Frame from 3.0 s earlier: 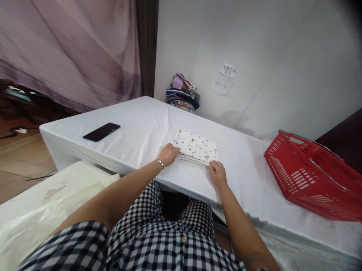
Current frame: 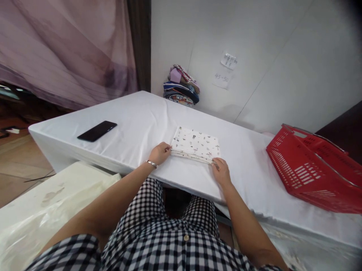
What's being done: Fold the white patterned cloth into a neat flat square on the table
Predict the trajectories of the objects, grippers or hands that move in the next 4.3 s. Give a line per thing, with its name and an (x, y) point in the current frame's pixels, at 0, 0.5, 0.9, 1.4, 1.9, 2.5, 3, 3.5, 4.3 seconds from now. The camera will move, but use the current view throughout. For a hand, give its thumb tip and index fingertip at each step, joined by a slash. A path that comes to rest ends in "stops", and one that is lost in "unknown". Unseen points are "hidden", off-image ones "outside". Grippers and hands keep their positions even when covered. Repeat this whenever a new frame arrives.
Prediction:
left hand: (169, 151)/(171, 150) (182, 152)/(184, 147) (182, 152)/(183, 147) (181, 151)/(183, 147) (181, 151)/(182, 147) (175, 146)/(175, 141) (174, 147)/(171, 139) (176, 151)/(172, 144) (178, 136)/(171, 126)
right hand: (213, 164)/(211, 160) (213, 164)/(212, 160) (196, 160)/(193, 152) (209, 165)/(207, 157) (212, 163)/(210, 157) (215, 162)/(213, 159) (216, 161)/(214, 157) (200, 160)/(197, 154) (188, 162)/(184, 154)

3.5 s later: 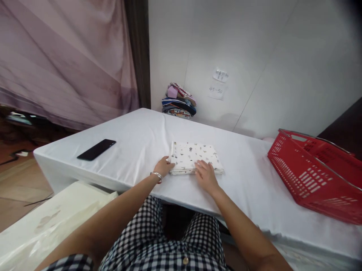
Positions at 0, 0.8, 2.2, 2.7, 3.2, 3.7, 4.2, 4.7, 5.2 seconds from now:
white patterned cloth: (196, 157) (196, 158) (190, 150) (191, 150) (190, 149) (190, 150) (191, 153) stops
left hand: (174, 164)/(169, 157) (176, 149)/(169, 139) (168, 156)/(170, 152) (171, 154)/(171, 152) (169, 154)/(170, 153) (167, 155)/(170, 148) (170, 166)/(176, 159) stops
right hand: (198, 172)/(194, 165) (186, 175)/(182, 166) (196, 173)/(193, 166) (197, 172)/(193, 165) (198, 172)/(192, 165) (198, 172)/(193, 163) (207, 175)/(201, 168) (195, 174)/(193, 164) (202, 177)/(198, 169)

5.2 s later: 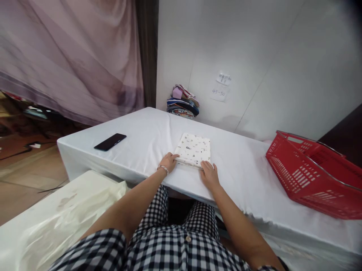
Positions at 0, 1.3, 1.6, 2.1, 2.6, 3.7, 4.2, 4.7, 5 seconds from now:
left hand: (174, 160)/(179, 156) (174, 161)/(178, 157) (174, 162)/(178, 157) (183, 158)/(184, 155) (183, 158)/(184, 155) (183, 157)/(183, 155) stops
right hand: (203, 170)/(200, 163) (199, 169)/(198, 162) (198, 168)/(197, 162) (199, 168)/(197, 161) (200, 169)/(197, 162) (201, 169)/(197, 162) (201, 170)/(197, 162) (205, 151)/(206, 146) (205, 150)/(206, 147)

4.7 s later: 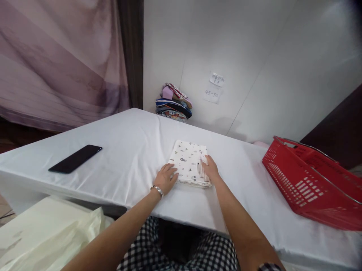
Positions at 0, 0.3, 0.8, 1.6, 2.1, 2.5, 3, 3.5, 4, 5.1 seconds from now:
white patterned cloth: (189, 161) (190, 162) (188, 162) (190, 169) (189, 172) (190, 173) (190, 173) (190, 173) (188, 172) (190, 169)
left hand: (177, 173)/(178, 170) (176, 172)/(177, 169) (177, 160)/(173, 154) (177, 154)/(175, 149) (177, 155)/(176, 150) stops
right hand: (203, 162)/(204, 155) (203, 161)/(203, 156) (203, 161)/(203, 157) (206, 160)/(206, 155) (203, 150)/(203, 152) (205, 150)/(205, 154) (202, 148)/(203, 150) (205, 148)/(205, 152) (190, 151)/(193, 147) (203, 173)/(206, 165)

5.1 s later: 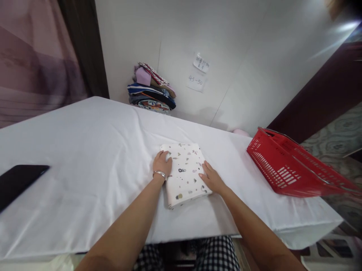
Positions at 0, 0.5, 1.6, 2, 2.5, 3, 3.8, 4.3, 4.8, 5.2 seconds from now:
white patterned cloth: (186, 172) (185, 173) (185, 173) (186, 171) (187, 172) (192, 169) (192, 170) (198, 165) (199, 166) (198, 164)
right hand: (200, 175)/(202, 165) (189, 184)/(189, 171) (189, 152)/(191, 147) (204, 170)/(206, 163) (211, 181)/(211, 174) (215, 172)/(211, 169) (216, 173)/(215, 171) (220, 161)/(223, 155) (214, 157)/(217, 150) (199, 177)/(198, 168)

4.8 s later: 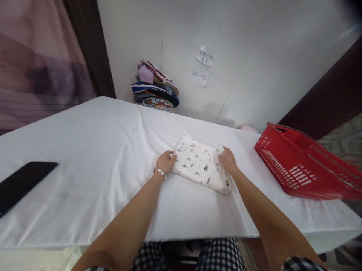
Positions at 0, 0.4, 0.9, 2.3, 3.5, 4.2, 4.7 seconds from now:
right hand: (218, 155)/(221, 147) (201, 175)/(201, 165) (214, 163)/(218, 156) (182, 146)/(186, 139) (204, 151)/(206, 146) (185, 146)/(188, 139) (181, 143)/(182, 141)

